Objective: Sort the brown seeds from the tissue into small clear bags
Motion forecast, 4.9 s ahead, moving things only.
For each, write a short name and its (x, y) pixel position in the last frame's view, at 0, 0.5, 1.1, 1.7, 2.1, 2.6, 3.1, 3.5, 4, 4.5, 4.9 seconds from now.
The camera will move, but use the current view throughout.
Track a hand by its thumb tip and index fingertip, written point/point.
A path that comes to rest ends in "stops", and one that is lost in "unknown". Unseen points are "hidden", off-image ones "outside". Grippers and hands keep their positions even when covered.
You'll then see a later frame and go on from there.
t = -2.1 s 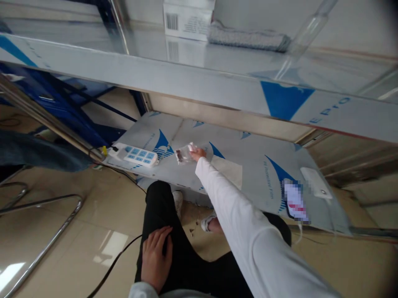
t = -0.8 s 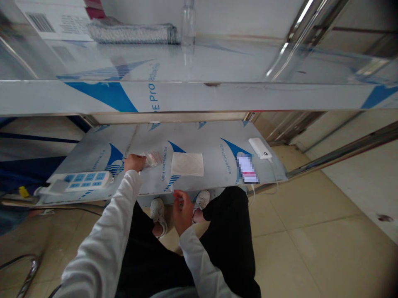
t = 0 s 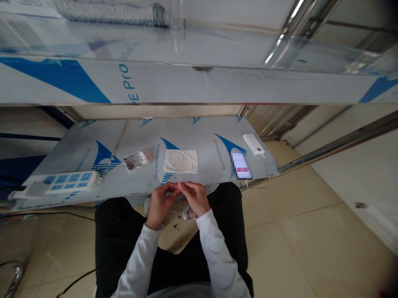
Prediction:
small clear zip bag: (178, 181) (174, 186) (176, 190) (182, 194) (185, 180) (178, 158) (178, 157) (203, 159) stops
small clear zip bag: hidden hidden hidden hidden hidden hidden hidden hidden (139, 158) (155, 164) (134, 161)
left hand: (181, 189)/(180, 190) (176, 192)/(175, 194) (171, 190)/(169, 194) (173, 192)/(172, 196) (155, 185)/(156, 188) (127, 194)/(132, 196) (127, 198)/(132, 201) (137, 158)/(137, 159) (137, 154)/(133, 155) (146, 163)/(145, 166) (138, 163)/(137, 165)
right hand: (179, 185)/(175, 188) (176, 188)/(175, 192) (184, 188)/(182, 192) (174, 205)/(176, 181) (177, 180)/(180, 167) (184, 164)/(180, 158) (184, 162)/(178, 157) (199, 161)/(206, 148) (203, 190)/(204, 183) (167, 168)/(165, 166) (206, 182)/(205, 177)

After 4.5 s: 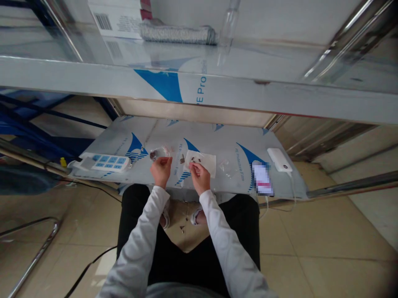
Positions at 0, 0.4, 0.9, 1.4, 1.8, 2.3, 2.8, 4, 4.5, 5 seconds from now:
small clear zip bag: (178, 159) (161, 153) (189, 184) (186, 186) (190, 195) (193, 189) (198, 187) (195, 155) (225, 162) (224, 165)
left hand: (172, 157)/(170, 159) (166, 155)/(164, 157) (196, 189)/(195, 188) (195, 195)/(195, 195) (187, 192)/(187, 195) (191, 190)/(191, 190) (191, 181)/(189, 182) (158, 195)/(158, 198) (169, 150)/(163, 149) (161, 152)/(159, 152)
right hand: (190, 164)/(188, 163) (226, 185)/(225, 180) (194, 185)/(191, 183) (195, 190)/(193, 190) (199, 192)/(196, 194) (188, 205)/(194, 176) (193, 194)/(198, 181) (205, 161)/(200, 156) (223, 166)/(231, 159) (220, 162)/(228, 155)

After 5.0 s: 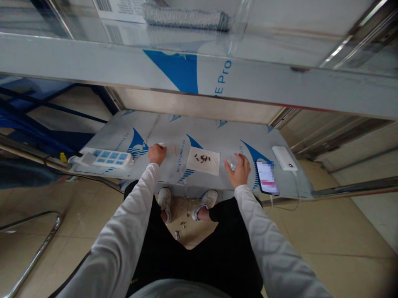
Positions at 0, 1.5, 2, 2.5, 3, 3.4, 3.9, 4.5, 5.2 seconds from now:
small clear zip bag: (162, 147) (195, 192) (198, 196) (202, 193) (206, 157) (200, 156) (230, 163) stops
small clear zip bag: hidden hidden hidden hidden hidden hidden hidden (152, 151) (173, 162)
left hand: (164, 149)/(163, 150) (198, 197)/(197, 199) (192, 198)/(191, 199) (195, 185)/(194, 185) (174, 184)/(173, 186) (168, 174)/(169, 175) (174, 148)/(169, 148) (161, 152)/(158, 150) unknown
right hand: (226, 162)/(234, 154) (197, 192)/(194, 194) (205, 199)/(197, 188) (197, 196)/(199, 183) (208, 161)/(207, 155) (203, 156)/(201, 157) (230, 164)/(234, 155) (244, 168)/(253, 162) (200, 167)/(197, 164)

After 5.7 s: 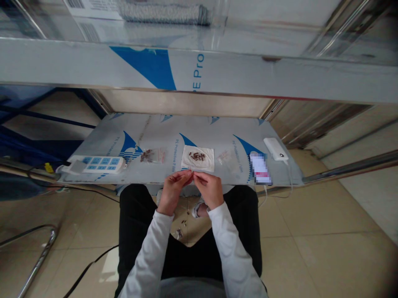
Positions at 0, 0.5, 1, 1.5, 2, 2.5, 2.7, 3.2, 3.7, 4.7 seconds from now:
small clear zip bag: (192, 174) (196, 180) (198, 176) (198, 152) (199, 152) (224, 158) (227, 159) stops
small clear zip bag: hidden hidden hidden hidden hidden hidden (154, 156) (180, 153) (189, 167) (194, 190)
left hand: (191, 174)/(190, 173) (194, 176)/(195, 175) (188, 169)/(189, 169) (165, 169)/(167, 171) (158, 168)/(159, 168) (158, 158)/(156, 158) (156, 158)/(155, 158) (178, 163)/(178, 164) (190, 176)/(190, 174) (186, 191)/(185, 197)
right hand: (194, 177)/(190, 174) (200, 185)/(199, 168) (194, 179)/(198, 167) (204, 159)/(200, 152) (206, 155)/(201, 147) (219, 159)/(231, 150) (221, 157)/(235, 149) (206, 163)/(202, 162) (194, 181)/(188, 172) (202, 191)/(201, 189)

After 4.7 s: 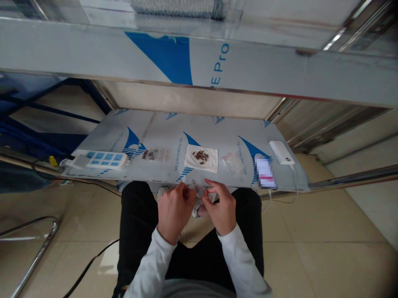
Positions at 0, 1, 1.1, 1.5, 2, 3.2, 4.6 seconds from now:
small clear zip bag: (198, 190) (196, 191) (196, 189) (206, 163) (199, 153) (202, 151) (233, 161)
left hand: (190, 191)/(188, 197) (188, 185)/(187, 188) (188, 182)/(187, 184) (177, 173)/(175, 172) (157, 183)/(157, 184) (163, 171)/(163, 172) (160, 157)/(158, 158)
right hand: (206, 192)/(206, 190) (191, 196)/(192, 179) (191, 194)/(193, 177) (204, 167)/(205, 156) (204, 158)/(202, 154) (208, 155)/(202, 151) (229, 163)/(236, 157)

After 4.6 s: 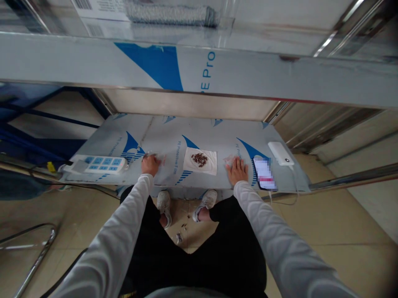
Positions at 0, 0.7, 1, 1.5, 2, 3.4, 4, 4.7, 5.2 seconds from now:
small clear zip bag: (157, 159) (153, 157) (180, 174) (190, 191) (193, 191) (195, 156) (231, 160) stops
small clear zip bag: hidden (157, 159) (157, 159) (157, 159) (157, 159) (157, 159) (157, 158) (192, 182) (189, 195)
left hand: (159, 161)/(156, 162) (153, 158)/(152, 159) (183, 176)/(183, 176) (182, 191)/(181, 193) (187, 190)/(186, 190) (162, 192)/(164, 193) (164, 161)/(162, 162) (197, 186)/(195, 184) (195, 202)/(196, 201)
right hand: (228, 166)/(235, 159) (214, 161)/(214, 156) (180, 171)/(179, 173) (197, 191)/(194, 194) (190, 203)/(195, 175) (202, 163)/(199, 155) (227, 165)/(234, 152) (199, 180)/(195, 177) (195, 201)/(190, 196)

